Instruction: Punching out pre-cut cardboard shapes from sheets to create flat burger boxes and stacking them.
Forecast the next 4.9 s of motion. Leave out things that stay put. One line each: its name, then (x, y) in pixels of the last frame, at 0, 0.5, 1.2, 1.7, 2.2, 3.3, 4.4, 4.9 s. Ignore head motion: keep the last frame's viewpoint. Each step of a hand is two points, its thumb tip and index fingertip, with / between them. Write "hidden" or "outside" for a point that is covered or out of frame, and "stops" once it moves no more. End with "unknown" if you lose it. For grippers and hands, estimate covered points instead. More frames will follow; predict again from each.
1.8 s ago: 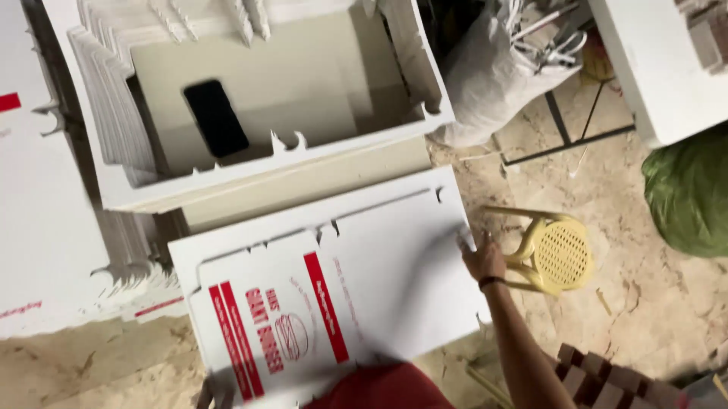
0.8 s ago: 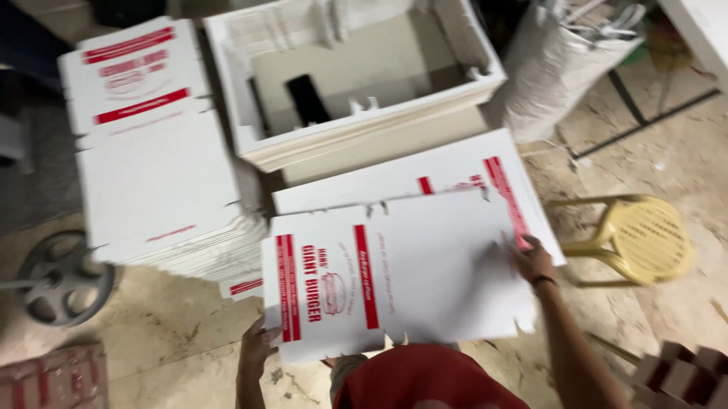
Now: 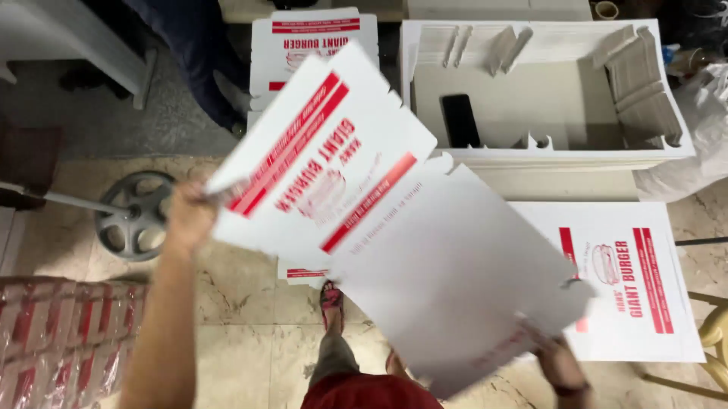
die-cut burger box blank: (398, 222) (317, 119) stops
printed burger box sheet: (591, 267) (591, 267) (591, 267) (591, 267) (554, 280) (561, 268) (560, 268) (582, 267)
left hand: (244, 183)/(237, 171) (256, 20)/outside (244, 181)/(240, 172) (325, 268)/(302, 256) (429, 342)/(424, 326) (444, 310)/(413, 305) (441, 310)/(433, 303) (464, 340)/(461, 317)
right hand: (528, 335)/(519, 314) (345, 195)/(355, 204) (334, 203)/(329, 205) (452, 356)/(450, 370) (700, 374)/(705, 373) (670, 306)/(694, 319) (682, 313)/(690, 317) (679, 310)/(693, 317)

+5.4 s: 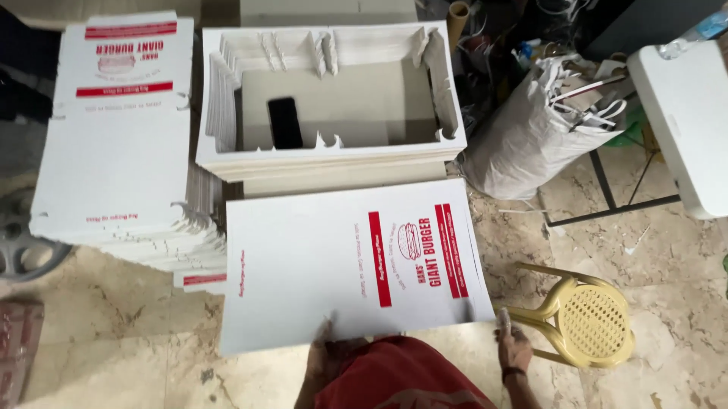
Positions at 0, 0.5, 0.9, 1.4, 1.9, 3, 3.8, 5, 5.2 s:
printed burger box sheet: (355, 264) (351, 261) (347, 263) (345, 263) (354, 256) (347, 263) (342, 241) (350, 252) (342, 237)
left hand: (331, 315)/(345, 323) (278, 320)/(293, 317) (234, 343)/(216, 339) (348, 295)/(335, 263) (462, 287)/(428, 244) (414, 227)/(411, 196) (419, 255)/(436, 223) (420, 259)/(427, 219) (421, 258)/(428, 217)
right hand: (502, 309)/(491, 321) (467, 291)/(461, 284) (460, 325)/(464, 317) (483, 312)/(477, 304) (469, 307)/(461, 336) (467, 238)/(473, 256) (448, 226)/(455, 243) (427, 207)/(434, 201) (430, 208)/(439, 191)

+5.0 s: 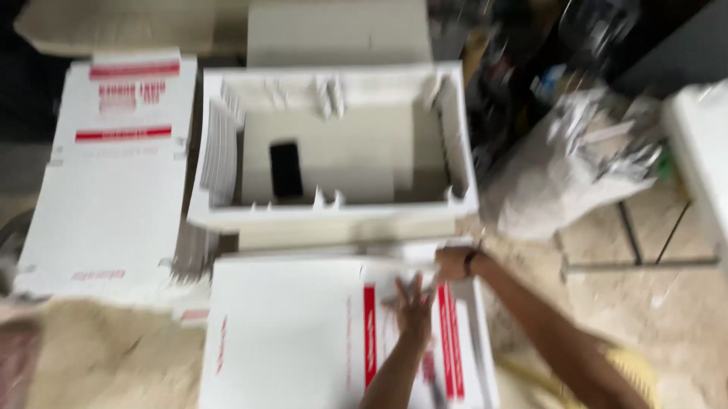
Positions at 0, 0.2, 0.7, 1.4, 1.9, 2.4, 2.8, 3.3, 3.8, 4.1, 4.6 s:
printed burger box sheet: (347, 339) (341, 314) (348, 343) (346, 338) (345, 329) (346, 338) (343, 343) (340, 344) (342, 339) (347, 332) (348, 336)
left hand: (427, 333)/(436, 288) (428, 336)/(437, 288) (356, 354)/(347, 320) (215, 396)/(208, 376) (237, 385)/(225, 343) outside/(386, 403) outside/(387, 391) outside/(380, 407) outside/(385, 385) outside/(386, 382) (362, 398)/(387, 382)
right hand: (436, 281)/(444, 271) (439, 286)/(450, 263) (473, 326)/(476, 326) outside (371, 397)/(368, 391) outside outside outside (372, 408)/outside outside (356, 408)/outside

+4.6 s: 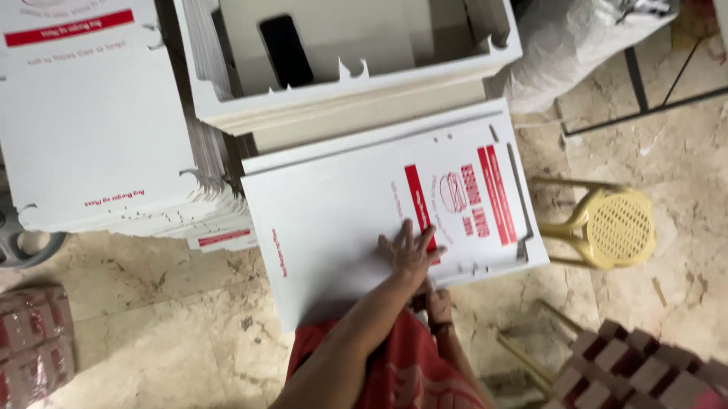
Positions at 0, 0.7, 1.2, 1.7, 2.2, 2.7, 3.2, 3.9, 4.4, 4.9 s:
printed burger box sheet: (392, 218) (388, 218) (397, 220) (391, 216) (394, 221) (394, 224) (389, 228) (395, 227) (405, 266) (510, 308)
left hand: (422, 265)/(442, 247) (392, 269)/(419, 241) (397, 265)/(426, 242) (368, 280)/(386, 250) (306, 310)/(327, 270) (291, 303)/(328, 269) (296, 291)/(331, 272) (356, 184)/(348, 149) (365, 218)/(372, 216) (483, 248)/(472, 242)
right hand: (412, 277)/(416, 291) (415, 273)/(413, 299) (414, 275)/(420, 293) (411, 295)/(411, 293) (296, 330)/(294, 343) (301, 324)/(299, 336) (292, 322)/(286, 326) (325, 318)/(317, 311) (409, 367)/(398, 352) unknown

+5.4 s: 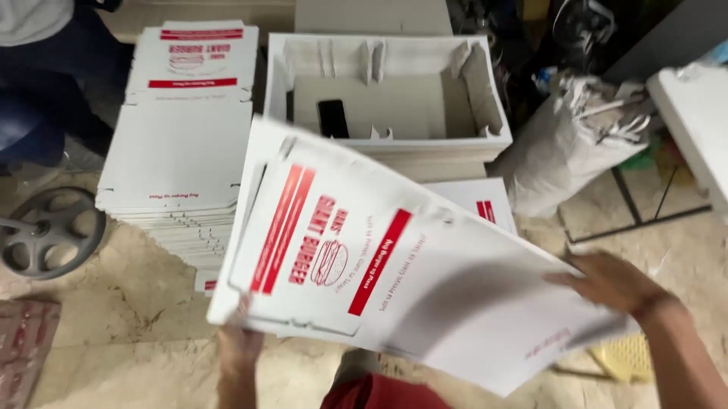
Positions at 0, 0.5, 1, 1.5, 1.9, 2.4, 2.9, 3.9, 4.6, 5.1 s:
printed burger box sheet: (404, 264) (392, 267) (391, 269) (396, 256) (390, 258) (389, 256) (390, 259) (394, 261) (389, 253) (395, 259)
left hand: (241, 293)/(242, 273) (278, 324)/(273, 315) (294, 340)/(281, 335) (458, 280)/(439, 253) (497, 266)/(501, 227) (495, 278)/(502, 249) (508, 301)/(511, 270) (491, 300)/(502, 270) (496, 290)/(503, 271) (412, 287)/(403, 263)
right hand: (545, 273)/(552, 259) (470, 203)/(473, 187) (505, 270)/(511, 267) (512, 242)/(510, 244) (515, 237)/(521, 247) (513, 287)/(521, 293) (515, 310)/(531, 323) (506, 300)/(503, 314) (515, 302)/(515, 312) (532, 305)/(514, 323)

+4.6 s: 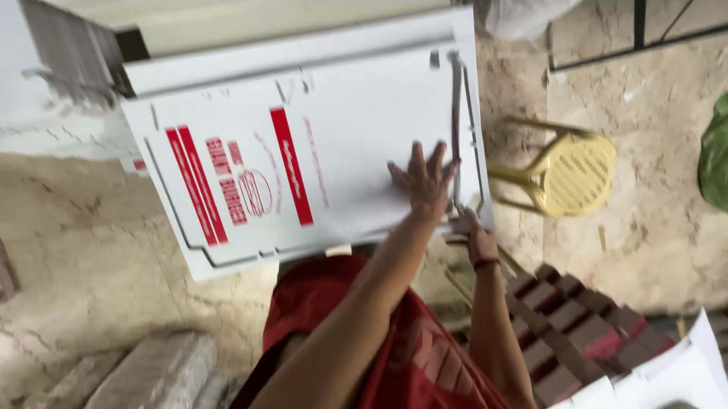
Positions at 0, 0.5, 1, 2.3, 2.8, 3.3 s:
printed burger box sheet: (318, 161) (329, 165) (336, 174) (336, 162) (327, 176) (325, 179)
left hand: (445, 196)/(456, 171) (352, 195)/(340, 168) (208, 274)/(206, 257) (331, 219)/(343, 182) (254, 231)/(221, 201) (199, 255)/(204, 251)
right hand: (463, 212)/(464, 214) (483, 206)/(463, 220) (332, 245)/(330, 254) (343, 237)/(332, 273) (348, 242)/(346, 243) (478, 179)/(493, 175)

